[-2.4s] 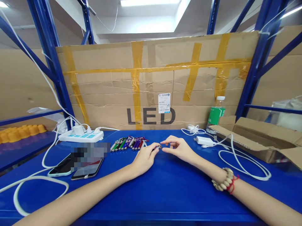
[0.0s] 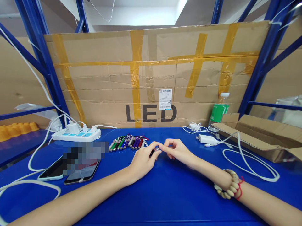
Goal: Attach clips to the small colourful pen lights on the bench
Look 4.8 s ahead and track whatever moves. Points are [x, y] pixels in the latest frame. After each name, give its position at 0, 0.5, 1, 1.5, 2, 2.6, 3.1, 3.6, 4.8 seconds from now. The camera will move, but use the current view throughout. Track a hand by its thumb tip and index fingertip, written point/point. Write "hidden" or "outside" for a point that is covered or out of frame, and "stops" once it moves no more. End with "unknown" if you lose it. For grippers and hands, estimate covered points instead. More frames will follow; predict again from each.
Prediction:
black pen light: [154, 151] [153, 150] [157, 149] [158, 150] [160, 155] [159, 154] [157, 152] [155, 151] [154, 150]
left hand: [160, 151]/[163, 148] [161, 150]/[162, 151] [160, 149]/[164, 150] [160, 152]/[163, 152] [160, 156]/[159, 160] [160, 157]/[160, 159] [160, 153]/[160, 156] [160, 151]/[160, 151] [159, 150]/[161, 145]
right hand: [159, 145]/[165, 150] [161, 145]/[159, 143] [162, 150]/[163, 149] [163, 151]/[165, 153] [163, 156]/[166, 159] [160, 156]/[169, 158] [160, 151]/[166, 153] [162, 146]/[165, 152] [161, 147]/[162, 149]

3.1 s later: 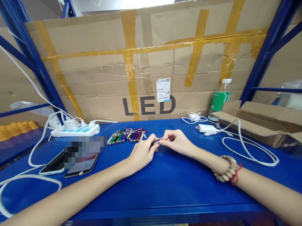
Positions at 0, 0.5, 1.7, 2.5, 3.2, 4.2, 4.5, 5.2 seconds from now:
left hand: [158, 144]/[158, 146] [158, 142]/[158, 142] [157, 141]/[159, 136] [159, 143]/[160, 142] [159, 143]/[159, 143] [158, 141]/[160, 142] [158, 140]/[159, 142] [158, 141]/[160, 145]
right hand: [158, 142]/[164, 144] [159, 137]/[163, 143] [159, 138]/[160, 140] [159, 138]/[161, 142] [158, 138]/[162, 143] [159, 139]/[162, 143] [161, 139]/[157, 134] [161, 143]/[160, 138]

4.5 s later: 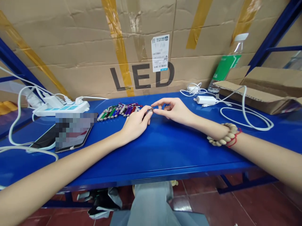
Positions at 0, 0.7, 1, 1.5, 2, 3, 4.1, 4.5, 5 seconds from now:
black pen light: [148, 112] [149, 113] [149, 113] [153, 116] [154, 119] [149, 116] stops
left hand: [152, 113]/[153, 115] [152, 113]/[154, 118] [153, 113]/[154, 118] [154, 117]/[154, 123] [155, 120]/[155, 125] [154, 116]/[157, 114] [152, 114]/[153, 115] [151, 113]/[153, 114] [152, 115]/[154, 119]
right hand: [155, 111]/[151, 106] [155, 115]/[154, 110] [155, 114]/[154, 111] [157, 117]/[158, 116] [157, 121]/[162, 120] [152, 112]/[159, 115] [151, 111]/[151, 111] [150, 111]/[150, 108] [153, 114]/[152, 112]

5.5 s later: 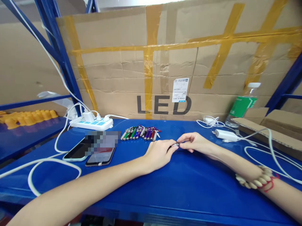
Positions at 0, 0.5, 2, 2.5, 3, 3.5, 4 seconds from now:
black pen light: [173, 146] [172, 145] [172, 140] stops
left hand: [177, 146]/[177, 149] [176, 145]/[176, 149] [174, 140]/[176, 145] stops

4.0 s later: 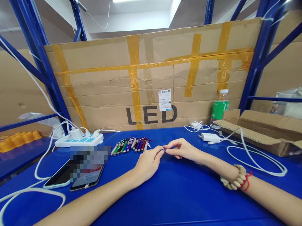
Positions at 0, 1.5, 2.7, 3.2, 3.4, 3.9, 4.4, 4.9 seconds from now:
left hand: [162, 151]/[165, 157] [163, 151]/[166, 155] [163, 151]/[166, 156] [163, 151]/[167, 157] [164, 151]/[167, 157] [164, 153]/[165, 163] [164, 155]/[169, 156] [164, 152]/[170, 151]
right hand: [165, 151]/[163, 150] [165, 151]/[163, 151] [165, 151]/[163, 151] [165, 152]/[165, 152] [165, 152]/[167, 152] [167, 154]/[169, 155] [166, 155]/[172, 157] [165, 152]/[171, 155]

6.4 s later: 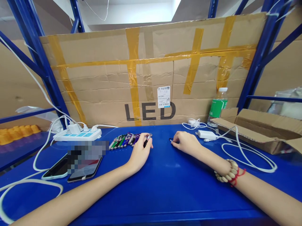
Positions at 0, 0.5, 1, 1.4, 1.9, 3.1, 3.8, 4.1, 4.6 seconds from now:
black pen light: [146, 142] [145, 141] [147, 143] [149, 145] [150, 147] [153, 142] [153, 147] [157, 146] [162, 146]
small black carabiner clip: [171, 140] [159, 148] [157, 147] [159, 150] [161, 149] [159, 137] [164, 143] hidden hidden
left hand: [152, 138]/[152, 137] [153, 139]/[150, 142] [154, 141]/[151, 145] [155, 143]/[151, 147] [157, 143]/[154, 149] [156, 140]/[158, 147] [160, 146]/[155, 139] [155, 140]/[152, 138] [149, 135]/[150, 137]
right hand: [173, 142]/[174, 145] [161, 149]/[158, 149] [159, 150]/[154, 145] [159, 152]/[158, 152] [159, 150]/[159, 154] [162, 141]/[156, 137] [158, 142]/[154, 147] [159, 140]/[163, 152] [157, 147]/[156, 152]

